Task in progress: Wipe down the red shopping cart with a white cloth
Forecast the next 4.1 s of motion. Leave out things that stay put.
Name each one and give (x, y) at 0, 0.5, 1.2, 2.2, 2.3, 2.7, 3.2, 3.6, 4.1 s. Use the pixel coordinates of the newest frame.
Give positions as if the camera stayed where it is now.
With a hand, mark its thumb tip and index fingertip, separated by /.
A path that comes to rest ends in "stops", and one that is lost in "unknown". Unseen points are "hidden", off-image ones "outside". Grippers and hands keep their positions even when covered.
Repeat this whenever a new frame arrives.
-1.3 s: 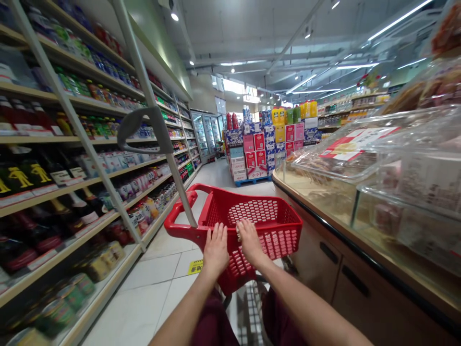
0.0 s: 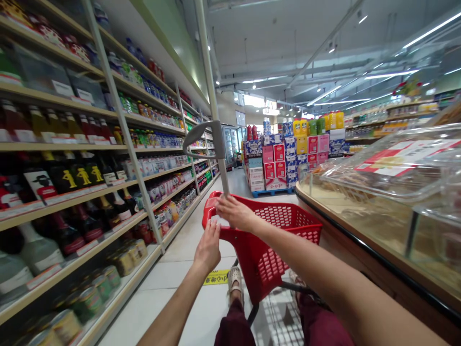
white cloth: (219, 202) (215, 168) (233, 229) (259, 252) (265, 260) (286, 255) (298, 232) (315, 230) (317, 241)
left hand: (211, 248)/(219, 224) (208, 249)/(218, 225) (206, 249)/(215, 226) (243, 264)/(247, 250) (244, 268)/(248, 254) (266, 257)/(271, 245) (274, 256)/(278, 242) (282, 259)/(286, 244) (281, 263)/(285, 247)
right hand: (224, 216)/(215, 213) (223, 192)/(210, 185) (242, 245)/(232, 239) (261, 256)/(253, 249) (267, 258)/(259, 251) (289, 255)/(279, 248) (306, 248)/(296, 239) (322, 244)/(315, 233) (326, 248)/(316, 235)

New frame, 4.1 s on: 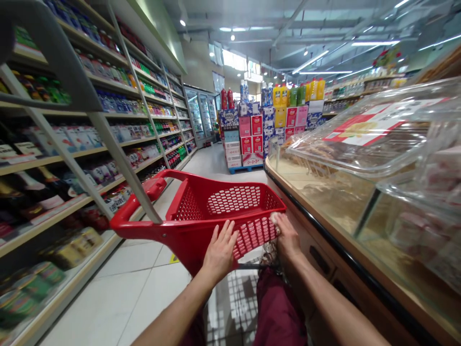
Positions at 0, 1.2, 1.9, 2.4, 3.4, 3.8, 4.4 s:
red shopping cart: (212, 222) (212, 228) (210, 234) (208, 234) (195, 239) (197, 238) (204, 230)
white cloth: (274, 220) (227, 248) (195, 244) (167, 255) (118, 208) (109, 194) (202, 216)
left hand: (231, 249)/(238, 231) (201, 263)/(210, 242) (174, 275)/(183, 250) (148, 286)/(157, 256) (124, 249)/(125, 221) (126, 245)/(129, 216) (169, 250)/(174, 222)
right hand: (283, 227)/(275, 214) (233, 244)/(222, 236) (204, 247)/(189, 241) (175, 258)/(162, 252) (125, 205)/(107, 203) (124, 191)/(100, 188) (215, 224)/(203, 214)

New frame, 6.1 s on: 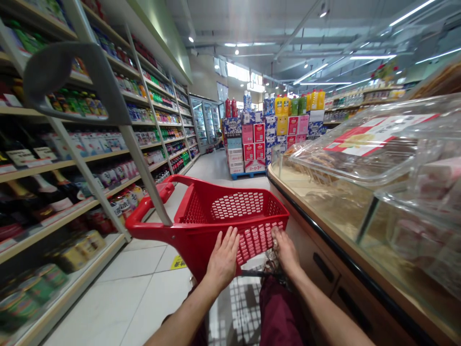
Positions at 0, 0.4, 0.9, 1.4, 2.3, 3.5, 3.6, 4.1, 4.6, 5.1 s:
red shopping cart: (220, 227) (220, 228) (217, 228) (214, 232) (214, 235) (217, 229) (217, 229) (214, 232) (202, 240) (200, 240)
white cloth: (275, 239) (256, 242) (236, 237) (212, 233) (176, 261) (279, 212) (274, 214) (231, 220) (137, 214) (151, 230)
left hand: (234, 254)/(239, 235) (227, 259)/(232, 238) (209, 264)/(216, 242) (191, 272)/(198, 246) (155, 278)/(164, 249) (204, 248)/(211, 225) (207, 247)/(213, 224) (189, 252)/(195, 226) (136, 248)/(143, 220) (138, 243)/(145, 221)
right hand: (283, 238)/(276, 225) (264, 243)/(254, 232) (244, 246)/(235, 235) (224, 246)/(213, 237) (181, 260)/(167, 253) (280, 222)/(271, 212) (276, 223)/(267, 212) (242, 230)/(232, 217) (149, 221)/(129, 216) (162, 234)/(143, 229)

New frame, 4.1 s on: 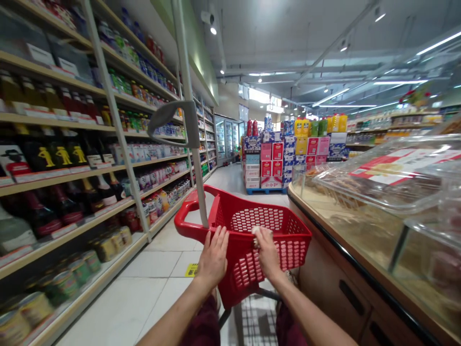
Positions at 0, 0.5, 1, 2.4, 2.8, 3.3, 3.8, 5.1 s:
red shopping cart: (246, 239) (239, 243) (237, 243) (239, 241) (247, 246) (237, 250) (237, 250) (247, 256)
white cloth: (256, 232) (192, 214) (198, 229) (269, 225) (292, 219) (267, 221) (215, 232) (196, 225)
left hand: (222, 254)/(228, 232) (183, 243)/(189, 221) (185, 239)/(190, 221) (234, 230)/(236, 219) (239, 232)/(235, 219) (228, 238)/(225, 222) (216, 229)/(218, 220) (208, 227)/(210, 219)
right hand: (267, 244)/(258, 229) (199, 220)/(186, 215) (205, 234)/(192, 227) (274, 234)/(261, 223) (287, 229)/(276, 216) (273, 235)/(262, 218) (268, 238)/(260, 224) (282, 250)/(272, 235)

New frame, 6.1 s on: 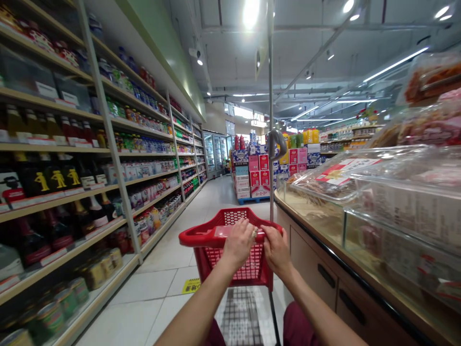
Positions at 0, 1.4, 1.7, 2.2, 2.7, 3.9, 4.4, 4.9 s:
white cloth: (254, 233) (198, 234) (198, 234) (240, 232) (252, 235) (228, 235) (218, 234) (245, 236)
left hand: (244, 233)/(246, 226) (201, 233)/(204, 227) (211, 231)/(215, 226) (238, 227)/(240, 225) (244, 237)/(245, 228) (226, 236)/(227, 226) (228, 230)/(228, 222) (239, 235)/(239, 226)

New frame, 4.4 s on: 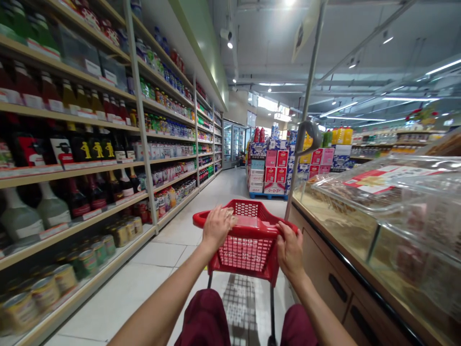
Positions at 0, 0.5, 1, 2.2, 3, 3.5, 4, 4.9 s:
white cloth: (231, 220) (258, 228) (246, 229) (245, 227) (262, 223) (286, 224) (288, 222) (273, 223)
left hand: (242, 218)/(243, 211) (252, 226)/(254, 217) (238, 226)/(240, 216) (245, 224)/(247, 214) (264, 237)/(258, 211) (245, 239)/(240, 215) (245, 233)/(241, 216) (247, 233)/(241, 216)
right hand: (282, 237)/(278, 225) (281, 237)/(278, 225) (281, 237)/(277, 225) (281, 237)/(277, 225) (268, 226)/(266, 211) (282, 222)/(276, 220) (291, 215)/(285, 219) (279, 225)/(274, 218)

